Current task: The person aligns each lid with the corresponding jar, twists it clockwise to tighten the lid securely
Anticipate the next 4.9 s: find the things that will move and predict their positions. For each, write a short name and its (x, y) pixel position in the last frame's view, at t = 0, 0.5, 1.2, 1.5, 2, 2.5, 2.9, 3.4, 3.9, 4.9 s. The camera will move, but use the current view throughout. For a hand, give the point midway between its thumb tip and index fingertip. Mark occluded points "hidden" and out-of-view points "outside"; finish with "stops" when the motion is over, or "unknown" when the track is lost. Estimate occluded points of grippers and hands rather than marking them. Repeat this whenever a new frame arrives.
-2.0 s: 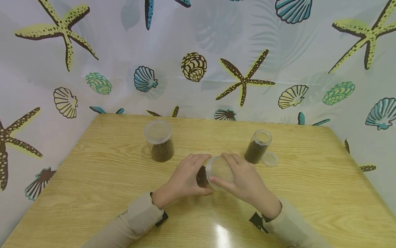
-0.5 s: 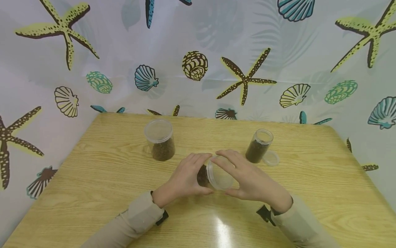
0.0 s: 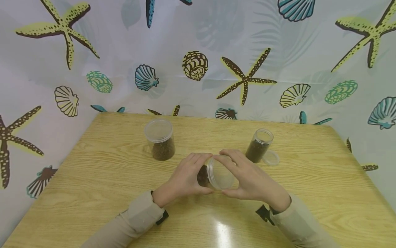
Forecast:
right hand: (218, 171) (218, 170) (218, 168) (218, 167) (219, 165) (220, 164) (221, 162) (219, 163) (219, 171) (218, 170)

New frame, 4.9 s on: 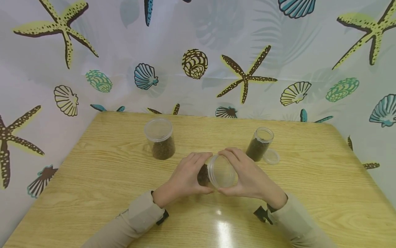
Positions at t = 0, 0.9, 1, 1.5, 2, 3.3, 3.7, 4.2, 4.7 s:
right hand: (218, 169) (219, 165) (220, 165) (222, 161) (220, 173) (219, 171) (218, 169) (218, 166) (218, 165)

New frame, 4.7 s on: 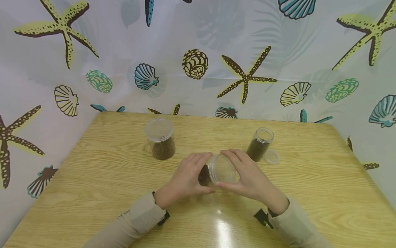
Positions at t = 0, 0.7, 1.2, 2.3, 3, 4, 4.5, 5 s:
wide clear jar with dark contents: (210, 174) (210, 174) (210, 174) (211, 174) (210, 173) (206, 169) (206, 166) (208, 155)
large clear plastic lid: (223, 172) (222, 172) (222, 172) (223, 172) (222, 171) (211, 163) (208, 157) (208, 144)
left hand: (214, 170) (214, 170) (213, 170) (214, 170) (214, 170) (209, 164) (208, 159) (209, 147)
right hand: (218, 165) (218, 174) (219, 173) (218, 172) (217, 171) (233, 165) (237, 167) (238, 169)

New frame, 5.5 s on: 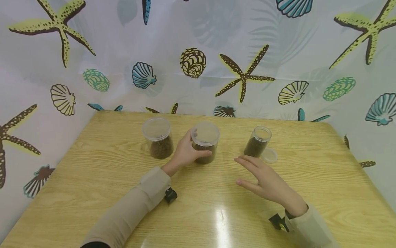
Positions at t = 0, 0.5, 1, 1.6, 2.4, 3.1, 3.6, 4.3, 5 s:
left hand: (206, 138) (204, 135) (195, 142) (198, 157) (214, 163) (229, 160) (238, 150) (250, 141) (257, 138)
right hand: (236, 168) (234, 168) (236, 169) (240, 171) (253, 172) (263, 170) (268, 169) (267, 168) (270, 167)

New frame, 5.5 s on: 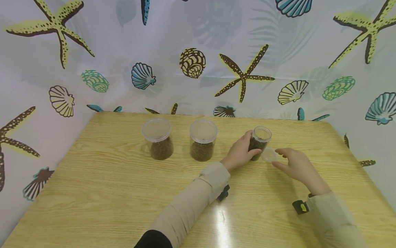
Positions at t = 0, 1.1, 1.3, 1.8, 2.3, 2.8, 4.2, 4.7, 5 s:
narrow clear jar with dark contents: (259, 143) (258, 145) (258, 145) (259, 145) (257, 148) (254, 153) (237, 167) (230, 167) (225, 169)
small clear plastic lid: (270, 155) (269, 155) (269, 155) (274, 155) (278, 157) (277, 160) (260, 171) (253, 171) (249, 172)
right hand: (271, 155) (263, 153) (264, 152) (269, 151) (272, 154) (270, 157) (252, 166) (245, 167) (240, 168)

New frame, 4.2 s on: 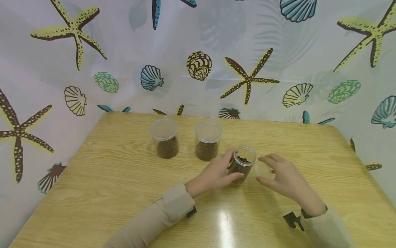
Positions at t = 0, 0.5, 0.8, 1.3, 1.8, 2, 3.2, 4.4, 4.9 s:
narrow clear jar with dark contents: (241, 165) (234, 166) (229, 167) (222, 168) (217, 169) (217, 170) (214, 171) stops
small clear plastic lid: (264, 170) (257, 170) (253, 171) (247, 171) (244, 171) (245, 171) (249, 172) (230, 169) (228, 170)
left hand: (241, 160) (234, 161) (230, 162) (223, 162) (218, 164) (217, 165) (215, 169) (217, 171) (218, 171)
right hand: (256, 166) (249, 167) (245, 167) (240, 167) (238, 167) (239, 167) (242, 168) (226, 167) (226, 168)

